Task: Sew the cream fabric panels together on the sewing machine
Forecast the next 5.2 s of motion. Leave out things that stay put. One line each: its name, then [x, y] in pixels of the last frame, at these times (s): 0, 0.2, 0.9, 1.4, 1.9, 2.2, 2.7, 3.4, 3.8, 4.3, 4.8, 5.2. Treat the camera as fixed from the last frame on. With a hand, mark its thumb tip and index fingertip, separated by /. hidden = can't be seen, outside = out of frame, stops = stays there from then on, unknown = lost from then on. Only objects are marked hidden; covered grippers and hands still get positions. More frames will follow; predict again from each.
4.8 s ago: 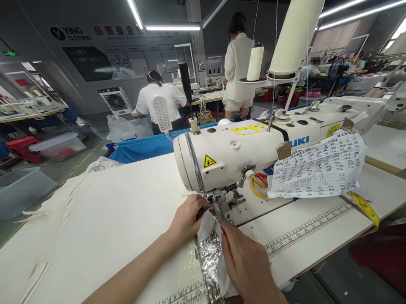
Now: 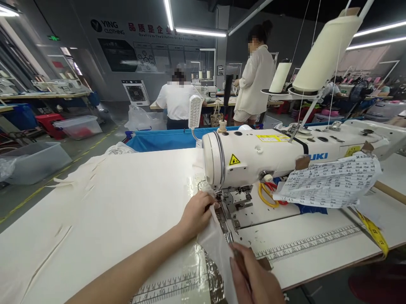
cream fabric panel: [216, 243] [220, 237] [216, 234] [215, 232] [216, 231] [216, 232] [215, 232] [221, 263] [224, 265] [226, 266] stops
wooden-handled awl: [239, 258] [238, 234] [232, 228] [231, 227] [231, 225] [230, 226] [232, 226] [244, 277] [245, 276] [246, 275] [247, 274] [245, 269]
left hand: [215, 203]/[215, 207] [214, 202]/[215, 207] [213, 203]/[215, 207] [212, 203]/[215, 207] [211, 203]/[214, 207] [208, 208]/[216, 206] [211, 204]/[213, 207] [213, 215]/[222, 214] [216, 225]/[225, 213] [217, 228]/[224, 210] [219, 231]/[224, 211] [221, 238]/[228, 216]
right hand: [235, 260]/[227, 244] [241, 240]/[235, 225] [237, 231]/[229, 221] [235, 231]/[228, 218] [235, 231]/[228, 219] [235, 230]/[229, 219] [236, 230]/[229, 218] [240, 271]/[235, 256] unknown

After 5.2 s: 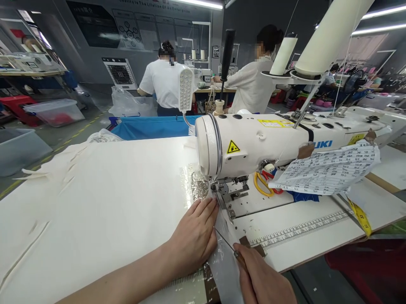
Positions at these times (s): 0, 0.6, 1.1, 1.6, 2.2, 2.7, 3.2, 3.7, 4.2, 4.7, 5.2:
cream fabric panel: [224, 258] [219, 242] [212, 226] [213, 224] [205, 199] [183, 175] [165, 206] [161, 206] [154, 207] [158, 216] [147, 227]
wooden-handled awl: [240, 258] [232, 244] [232, 241] [247, 228] [262, 215] [265, 204] [272, 209] [274, 210] stops
left hand: [216, 229]/[223, 206] [212, 221]/[219, 202] [206, 207]/[213, 194] [209, 211]/[211, 198] [207, 173]/[204, 163] [176, 159]/[177, 161] [159, 216]/[162, 196] [147, 214]/[158, 212] [138, 208]/[145, 214] [147, 221]/[160, 218] [145, 231]/[159, 226]
right hand: [246, 266]/[234, 244] [238, 253]/[226, 236] [228, 244]/[222, 228] unknown

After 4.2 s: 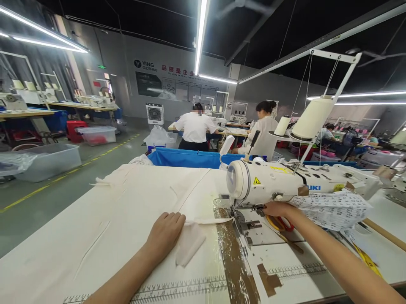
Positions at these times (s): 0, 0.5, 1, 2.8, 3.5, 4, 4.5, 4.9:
cream fabric panel: [189, 221] [195, 227] [192, 232] hidden [193, 249] [180, 236] [174, 222] [169, 214]
small flat metal blade: hidden hidden [211, 228] hidden hidden hidden [193, 249] [178, 228]
left hand: [179, 220]/[181, 227] [189, 229]/[194, 231] [192, 234]/[198, 234] unknown
right hand: [258, 211]/[263, 213] [260, 207]/[265, 212] [215, 230]/[219, 237] unknown

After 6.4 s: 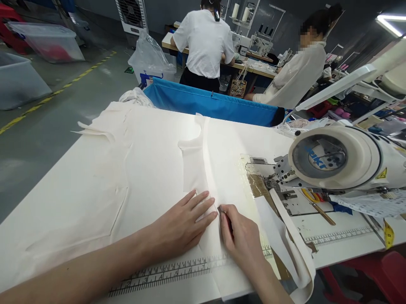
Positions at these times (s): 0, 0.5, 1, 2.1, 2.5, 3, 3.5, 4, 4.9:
small flat metal blade: [221, 209] [234, 232] [232, 226] [230, 219] [234, 228] [227, 218] [225, 217] [227, 220] [232, 226]
left hand: [204, 228]/[217, 216] [204, 227]/[219, 216] [213, 242]/[227, 229] [214, 239]/[226, 224] [213, 238]/[227, 224] [212, 234]/[223, 218] [211, 241]/[223, 222] [213, 233]/[221, 217] [210, 237]/[220, 219]
right hand: [226, 215]/[219, 213] [240, 239]/[234, 239] [238, 232]/[231, 227] [238, 224]/[230, 219] [241, 234]/[233, 230] [232, 223]/[225, 220] [230, 223]/[223, 219] [234, 227]/[227, 225] [239, 231]/[233, 235]

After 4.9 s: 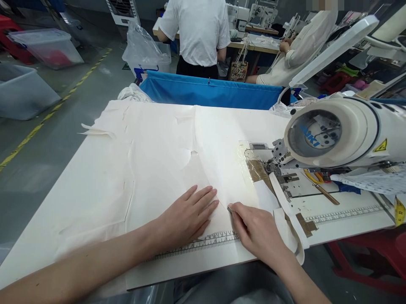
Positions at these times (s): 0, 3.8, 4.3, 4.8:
cream fabric panel: [206, 176] [206, 165] [206, 165] [209, 168]
small flat metal blade: [230, 209] hidden hidden [249, 195]
small white paper slip: hidden [258, 94] [256, 24] hidden
right hand: [236, 213]/[231, 216] [255, 93]/[259, 92] [253, 95]/[256, 95] [185, 108]/[181, 109]

